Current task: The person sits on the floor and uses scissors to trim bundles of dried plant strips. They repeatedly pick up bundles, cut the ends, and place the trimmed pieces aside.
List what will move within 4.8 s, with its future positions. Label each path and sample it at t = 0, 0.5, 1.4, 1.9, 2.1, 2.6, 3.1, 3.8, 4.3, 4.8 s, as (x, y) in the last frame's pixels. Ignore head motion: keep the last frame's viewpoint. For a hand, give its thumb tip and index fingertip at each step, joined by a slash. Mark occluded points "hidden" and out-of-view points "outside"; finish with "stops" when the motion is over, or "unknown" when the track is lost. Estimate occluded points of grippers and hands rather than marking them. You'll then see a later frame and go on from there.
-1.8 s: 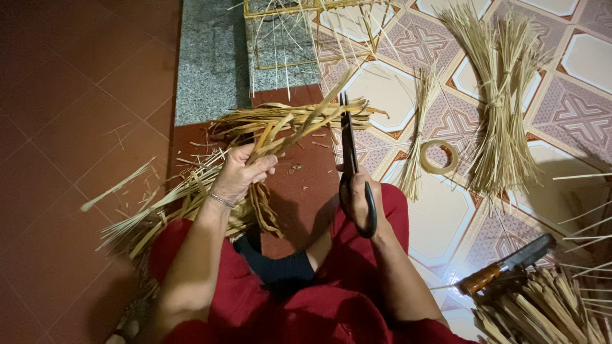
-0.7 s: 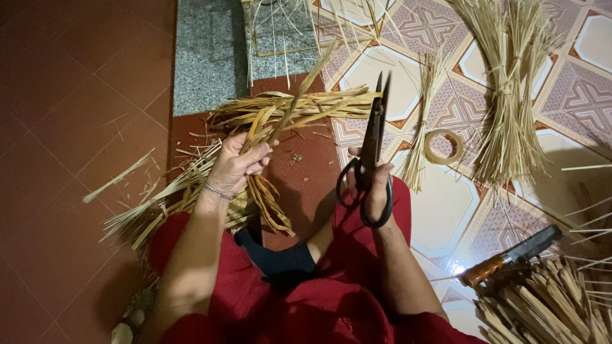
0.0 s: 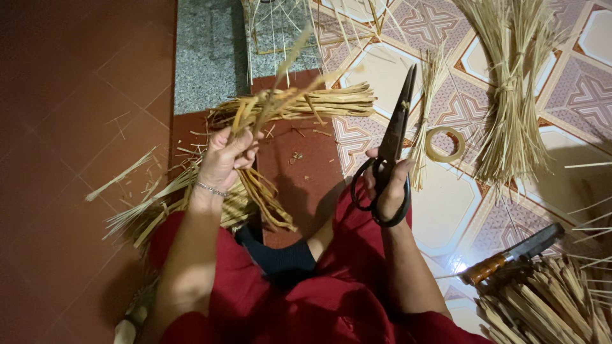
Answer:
black-handled scissors: (390, 155) (321, 177) (307, 186) (314, 173) (305, 190) (298, 208) (281, 202) stops
handful of dried plant strips: (244, 139) (247, 142) (235, 146) (213, 145) (189, 149) (177, 163) (209, 171) (291, 179) (295, 182) (288, 208)
left hand: (246, 134)/(253, 135) (251, 138)/(260, 139) (235, 138)/(250, 143) (212, 138)/(226, 142) (188, 131)/(200, 121) (131, 137)/(152, 132) (159, 138)/(180, 136) (284, 188)/(276, 187) (291, 174)/(292, 172) (308, 175)/(309, 175)
right hand: (413, 162)/(369, 153) (347, 169)/(304, 170) (328, 172)/(292, 183) (324, 161)/(302, 179) (292, 194)/(306, 191) (305, 211)/(297, 198) (255, 204)/(256, 175) (317, 176)/(311, 172) (316, 177)/(312, 171) (296, 200)/(288, 189)

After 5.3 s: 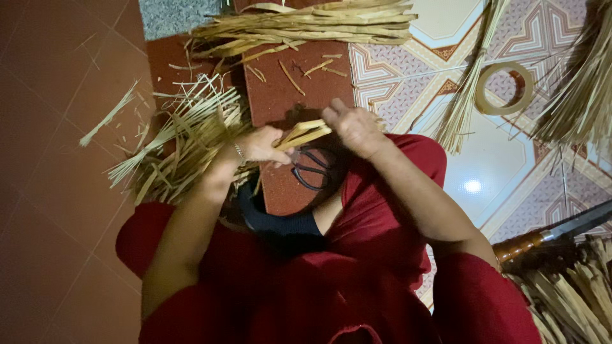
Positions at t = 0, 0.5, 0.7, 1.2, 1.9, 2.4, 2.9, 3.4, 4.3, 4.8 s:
handful of dried plant strips: (292, 139) (294, 39) (299, 16) (278, 24) hidden hidden hidden hidden hidden hidden
handful of dried plant strips: hidden hidden hidden hidden hidden hidden hidden hidden (197, 143) (221, 114)
left hand: (291, 161)/(288, 155) (252, 55)/(242, 47) (247, 32)/(241, 19) (267, 59)/(267, 57) (290, 73)/(290, 71) (303, 89)/(312, 79) (263, 90)/(262, 98) (281, 116)/(286, 110) (223, 144)/(218, 140) (222, 113)/(216, 102)
right hand: (336, 123)/(328, 115) (371, 25)/(369, 20) (362, 4)/(364, 1) (356, 21)/outside (344, 29)/(345, 20) (349, 42)/(352, 34) (353, 49)/(357, 43) (352, 56)/(353, 50) (337, 81)/(339, 75) (326, 99)/(326, 92)

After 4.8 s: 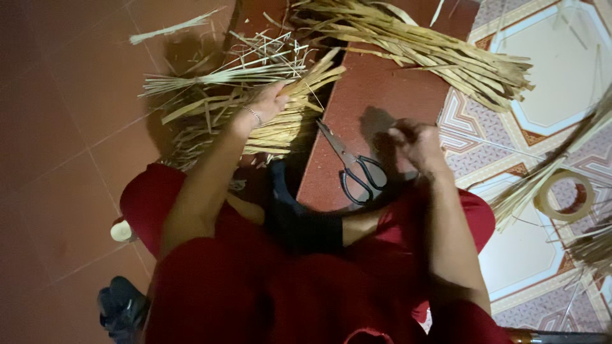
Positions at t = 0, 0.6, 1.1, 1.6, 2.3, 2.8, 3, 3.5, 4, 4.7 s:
handful of dried plant strips: (282, 97) (257, 43) (371, 97) (391, 104) (402, 112) (399, 113) (398, 115) (396, 128) (397, 134) (359, 58)
left hand: (285, 97)/(282, 83) (259, 57)/(245, 70) (372, 104)/(373, 97) (393, 109)/(394, 97) (400, 115)/(402, 116) (395, 113)/(386, 124) (396, 118)/(391, 124) (394, 140)/(392, 138) (398, 147)/(392, 142) (377, 58)/(374, 61)
right hand: (392, 133)/(395, 127) (379, 138)/(381, 133) (416, 100)/(408, 83) (414, 109)/(409, 108) (424, 109)/(415, 109) (411, 113)/(403, 114) (407, 115)/(400, 114) (429, 115)/(419, 108) (482, 117)/(473, 85) (463, 109)/(448, 89)

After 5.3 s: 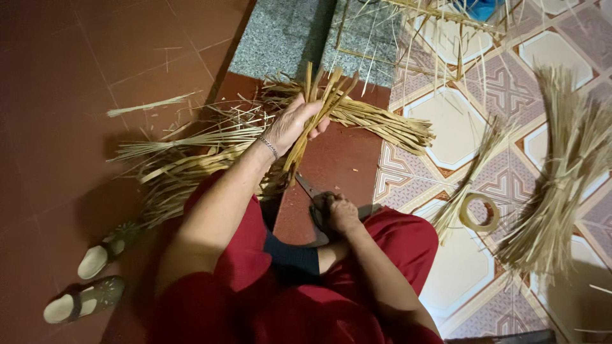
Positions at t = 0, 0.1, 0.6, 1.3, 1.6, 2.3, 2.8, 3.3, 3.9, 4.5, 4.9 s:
black-handled scissors: (317, 200) (319, 200) (338, 187) (369, 178) (370, 178) (359, 187) (364, 179) (359, 177) (365, 174) (333, 188) (330, 191)
handful of dried plant strips: (308, 119) (306, 117) (308, 118) (322, 132) (323, 133) (325, 136) (325, 143) (324, 146) (324, 148) (290, 102) (284, 94)
left hand: (321, 101)/(325, 106) (319, 98)/(324, 99) (328, 106)/(327, 113) (342, 132)/(336, 143) (343, 136)/(334, 148) (342, 129)/(345, 119) (348, 139)/(348, 132) (346, 143)/(350, 137) (348, 147)/(348, 142) (303, 88)/(308, 88) (296, 77)/(304, 74)
right hand: (327, 210)/(332, 198) (328, 210)/(331, 197) (336, 191)/(335, 184) (379, 206)/(360, 161) (377, 198)/(355, 170) (370, 204)/(345, 177) (371, 199)/(354, 165) (367, 188)/(345, 174) (378, 193)/(351, 170) (332, 193)/(343, 182) (331, 203)/(336, 185)

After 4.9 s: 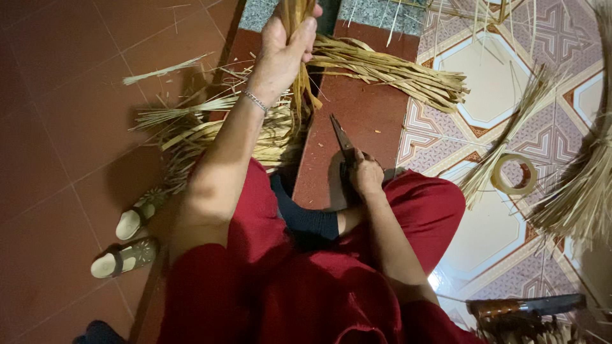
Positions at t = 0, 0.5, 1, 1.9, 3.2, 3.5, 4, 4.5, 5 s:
black-handled scissors: (349, 155) (347, 161) (347, 161) (347, 161) (322, 152) (322, 151) (342, 158) (344, 157) (356, 173)
handful of dried plant strips: (298, 43) (318, 60) (265, 52) (359, 131) (314, 93) (313, 88) (341, 83) (343, 79) (324, 71)
left hand: (311, 20)/(320, 16) outside/(344, 12) unknown
right hand: (351, 167)/(356, 148) (302, 133)/(344, 74) (364, 121)/(359, 106) (390, 128)/(391, 131) (336, 167)/(339, 161) (340, 165)/(342, 161) (351, 177)/(357, 160) (355, 177)/(365, 166) (364, 171)/(361, 159)

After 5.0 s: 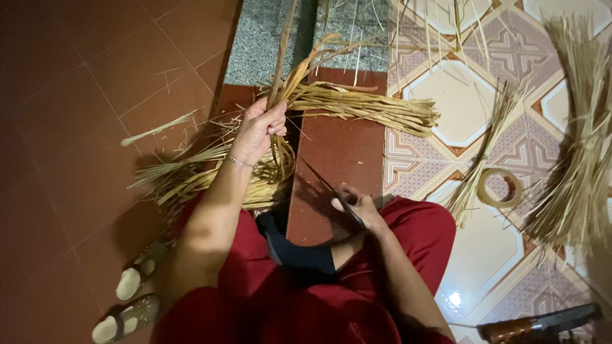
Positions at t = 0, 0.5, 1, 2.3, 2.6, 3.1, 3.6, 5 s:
black-handled scissors: (339, 198) (346, 164) (353, 164) (348, 168) (349, 156) (374, 151) (385, 140) (324, 199)
handful of dried plant strips: (275, 110) (280, 117) (281, 118) (275, 122) (277, 128) (274, 124) (281, 133) (230, 117)
left hand: (283, 103)/(283, 107) (288, 115)/(288, 115) (293, 116)/(295, 113) (280, 119)/(280, 121) (285, 127)/(286, 128) (292, 126)/(295, 122) (297, 138)/(299, 133) (223, 89)/(231, 86)
right hand: (342, 195)/(340, 184) (361, 180)/(337, 154) (356, 179)/(345, 160) (363, 179)/(339, 157) (362, 163)/(338, 150) (372, 173)/(376, 140) (384, 159)/(381, 135) (331, 211)/(332, 193)

